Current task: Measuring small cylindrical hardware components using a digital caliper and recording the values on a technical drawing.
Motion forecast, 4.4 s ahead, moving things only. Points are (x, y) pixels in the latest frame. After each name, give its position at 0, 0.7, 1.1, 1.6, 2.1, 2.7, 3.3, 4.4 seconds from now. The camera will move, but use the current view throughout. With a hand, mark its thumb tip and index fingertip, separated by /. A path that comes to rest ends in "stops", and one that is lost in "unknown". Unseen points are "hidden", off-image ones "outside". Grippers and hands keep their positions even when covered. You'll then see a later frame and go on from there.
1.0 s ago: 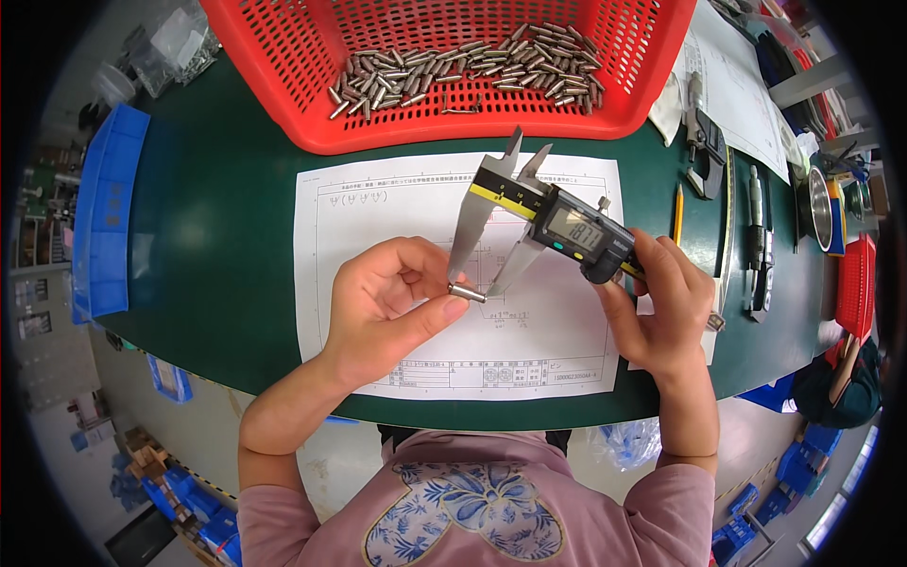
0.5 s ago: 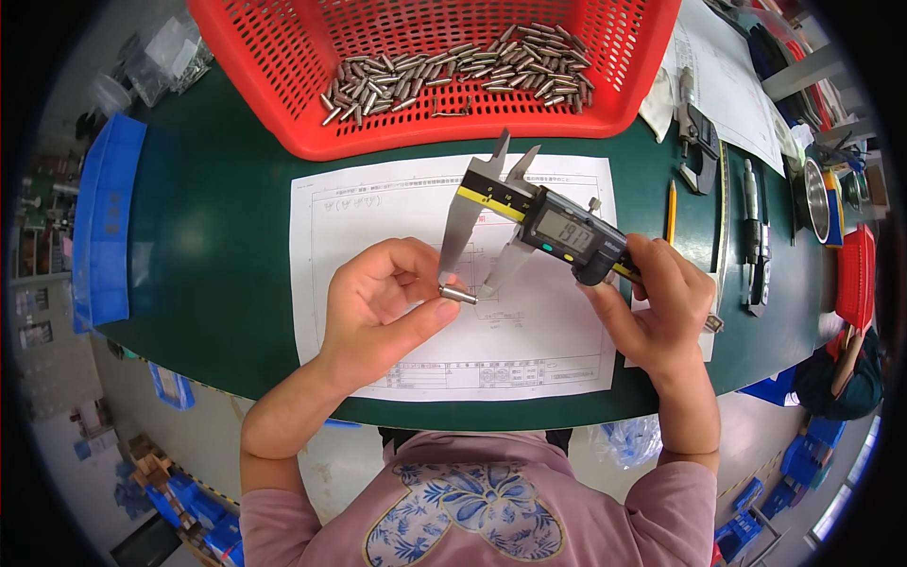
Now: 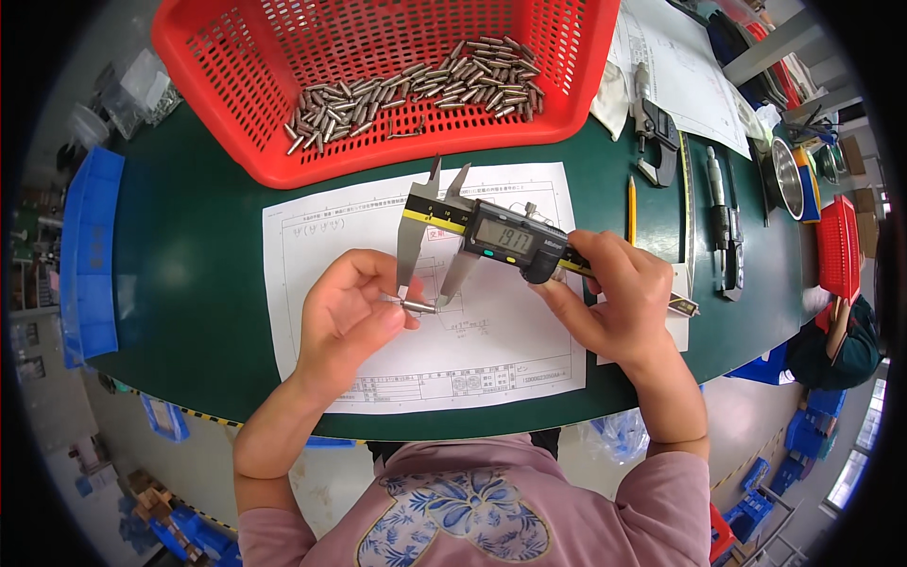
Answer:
digital caliper: (510, 238) (535, 210) (522, 228) (489, 258) (487, 260) (529, 210) (504, 231) (493, 238)
small cylindrical metal pin: (419, 306) (442, 277) (433, 295) hidden hidden (437, 270) (423, 293) (415, 305)
left hand: (390, 307)/(403, 276) (268, 253)/(308, 247) (311, 277)/(329, 281) (459, 360)/(431, 354) (459, 357)/(434, 355) (348, 478)/(338, 443) outside outside
right hand: (544, 281)/(571, 248) (560, 258)/(587, 221) (550, 274)/(575, 236) (532, 294)/(556, 257) (529, 296)/(553, 259) (555, 261)/(583, 228) (548, 272)/(569, 233) (537, 280)/(558, 244)

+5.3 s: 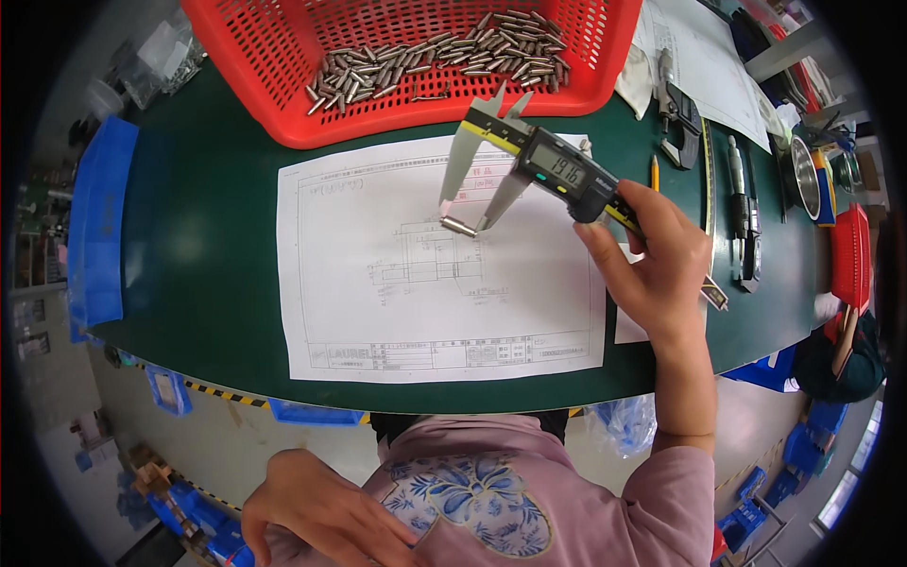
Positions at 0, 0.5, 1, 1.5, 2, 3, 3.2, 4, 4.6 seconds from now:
digital caliper: (563, 169) (537, 184) (528, 192) (519, 204) (516, 209) (509, 216) (507, 217) (565, 45) (607, 96)
small cylindrical metal pin: (458, 227) (440, 247) (433, 258) (431, 274) (432, 279) (430, 281) (429, 282) hidden hidden
left hand: outside (271, 559)/outside (283, 565)/outside (295, 566)/outside outside (293, 566)/outside (284, 566)/outside (385, 62)/(386, 55) (402, 85)/(392, 75)
right hand: (584, 225)/(617, 190) (574, 236)/(604, 199) (569, 242)/(595, 206) (557, 255)/(587, 221) (555, 257)/(587, 226) (554, 258)/(583, 225) (553, 260)/(583, 224) (580, 86)/(613, 85) (620, 152)/(652, 125)

